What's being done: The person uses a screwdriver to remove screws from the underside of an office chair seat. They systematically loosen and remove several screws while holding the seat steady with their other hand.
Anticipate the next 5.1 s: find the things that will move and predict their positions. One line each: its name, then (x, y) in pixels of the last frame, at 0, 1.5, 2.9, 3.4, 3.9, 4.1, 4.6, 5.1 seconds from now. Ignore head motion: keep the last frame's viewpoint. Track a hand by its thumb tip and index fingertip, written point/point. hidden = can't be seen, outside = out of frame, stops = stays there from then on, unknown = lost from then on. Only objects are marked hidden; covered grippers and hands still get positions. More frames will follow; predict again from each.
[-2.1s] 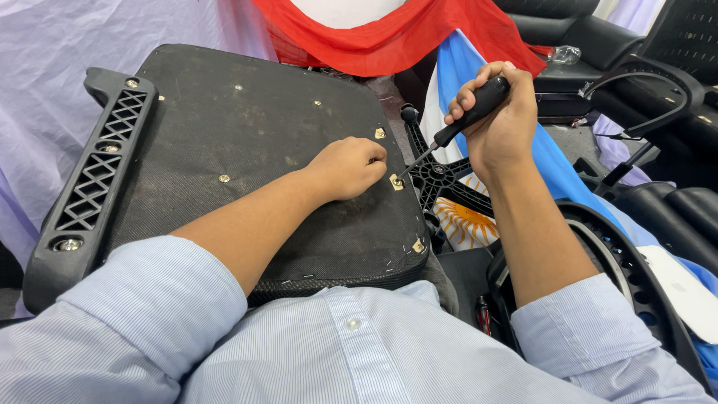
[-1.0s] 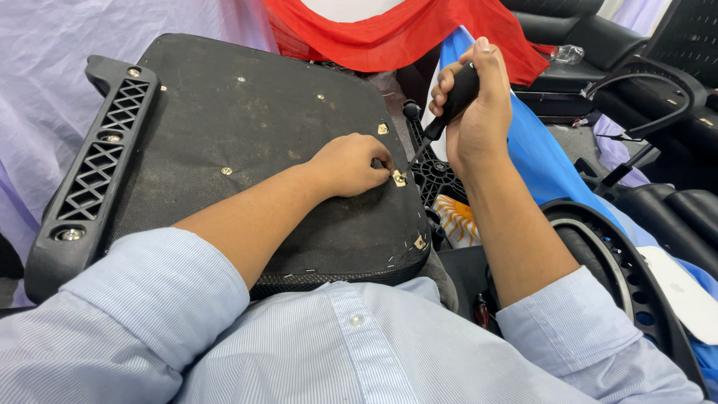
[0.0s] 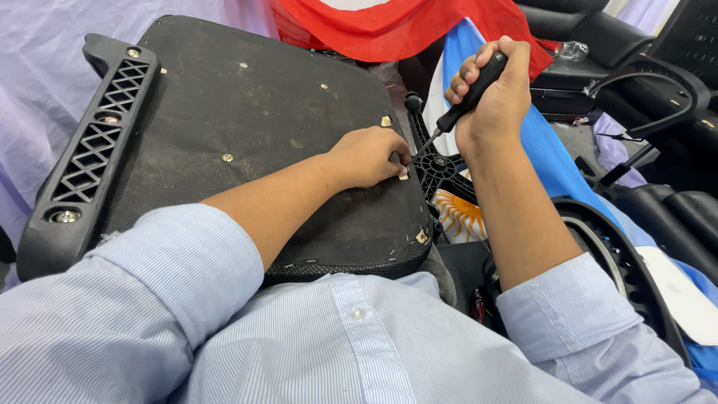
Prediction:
left hand: (403, 175)/(402, 165) (388, 167)/(380, 161) stops
right hand: (507, 37)/(486, 62) (497, 31)/(478, 54) (519, 42)/(488, 58) (509, 37)/(480, 56) (499, 38)/(480, 57) (490, 38)/(479, 52) (499, 38)/(473, 59) (506, 47)/(478, 61)

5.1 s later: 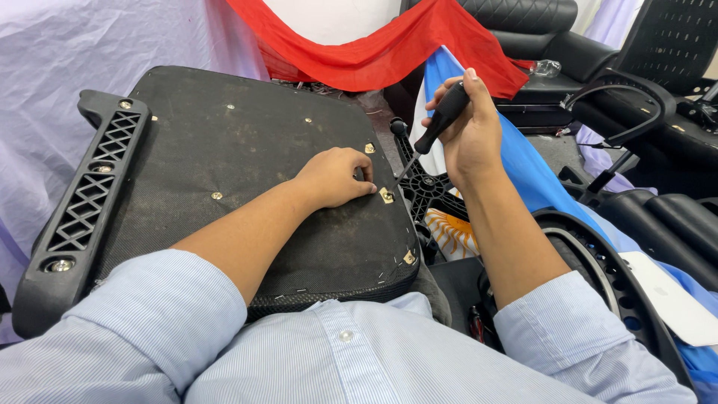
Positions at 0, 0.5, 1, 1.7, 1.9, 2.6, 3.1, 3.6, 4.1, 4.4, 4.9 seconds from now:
right hand: (475, 72)/(451, 85) (486, 73)/(455, 86) (473, 68)/(448, 85) (471, 67)/(453, 89) (472, 72)/(448, 90) (480, 67)/(458, 95) (480, 69)/(457, 84) (486, 65)/(464, 88) (482, 64)/(453, 85) (494, 67)/(461, 88) (469, 69)/(458, 85)

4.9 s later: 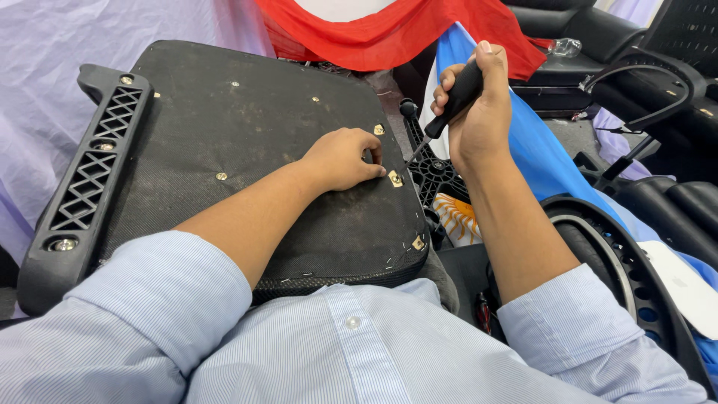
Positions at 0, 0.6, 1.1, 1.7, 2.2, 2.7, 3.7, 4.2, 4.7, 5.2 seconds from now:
right hand: (487, 47)/(474, 64) (496, 43)/(457, 64) (481, 35)/(461, 57) (489, 39)/(459, 61) (484, 45)/(465, 65) (503, 43)/(477, 63) (497, 44)/(471, 65) (502, 44)/(466, 58) (501, 51)/(482, 67) (500, 52)/(487, 64)

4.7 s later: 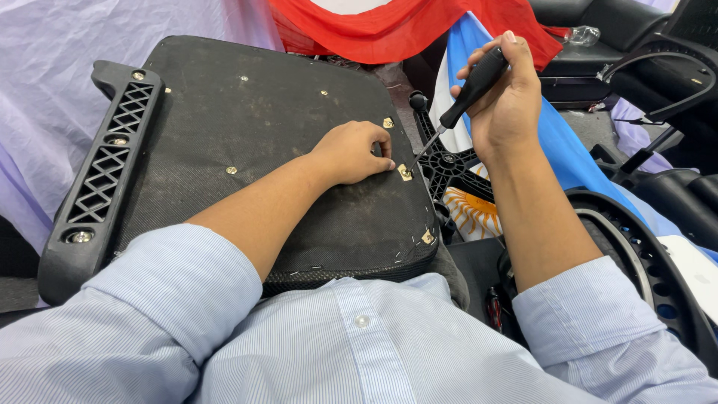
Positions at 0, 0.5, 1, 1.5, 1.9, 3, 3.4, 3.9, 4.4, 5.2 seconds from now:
right hand: (513, 38)/(492, 55) (511, 39)/(498, 53) (505, 27)/(474, 42) (497, 26)/(479, 48) (506, 25)/(469, 43) (511, 32)/(490, 57) (506, 31)/(482, 54) (499, 28)/(485, 51) (506, 27)/(477, 47) (511, 27)/(477, 51)

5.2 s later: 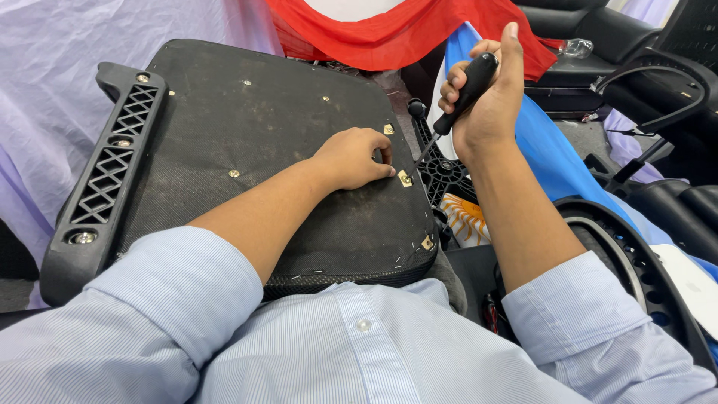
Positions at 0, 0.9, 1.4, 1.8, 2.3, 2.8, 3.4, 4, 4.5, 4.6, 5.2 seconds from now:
right hand: (511, 37)/(477, 59) (495, 34)/(479, 54) (503, 36)/(472, 43) (502, 36)/(484, 58) (494, 40)/(471, 65) (495, 40)/(481, 60) (512, 44)/(488, 66) (513, 43)/(486, 63) (501, 40)/(476, 58) (500, 39)/(473, 56) (507, 34)/(479, 57)

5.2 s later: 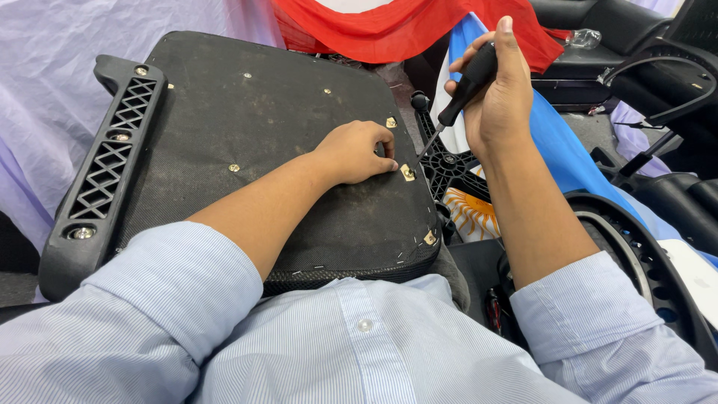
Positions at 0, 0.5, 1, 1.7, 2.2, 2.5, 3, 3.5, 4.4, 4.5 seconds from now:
black-handled screwdriver: (460, 99) (466, 100) (463, 98) (460, 98) (462, 99) (463, 100) (463, 100) (460, 101) (462, 91) (458, 84)
left hand: (395, 169)/(386, 161) (396, 168)/(386, 161) (395, 169)/(385, 161) (395, 168)/(386, 162) (395, 168)/(385, 161) (395, 168)/(385, 161) (395, 168)/(385, 161) (395, 167)/(386, 161) (468, 104)/(457, 112) (462, 107)/(451, 112)
right hand: (515, 22)/(485, 47) (524, 26)/(497, 44) (517, 26)/(484, 43) (513, 23)/(479, 42) (515, 26)/(490, 47) (518, 27)/(486, 45) (519, 31)/(495, 50) (523, 24)/(488, 48) (458, 94)/(443, 87) (451, 104)/(429, 114)

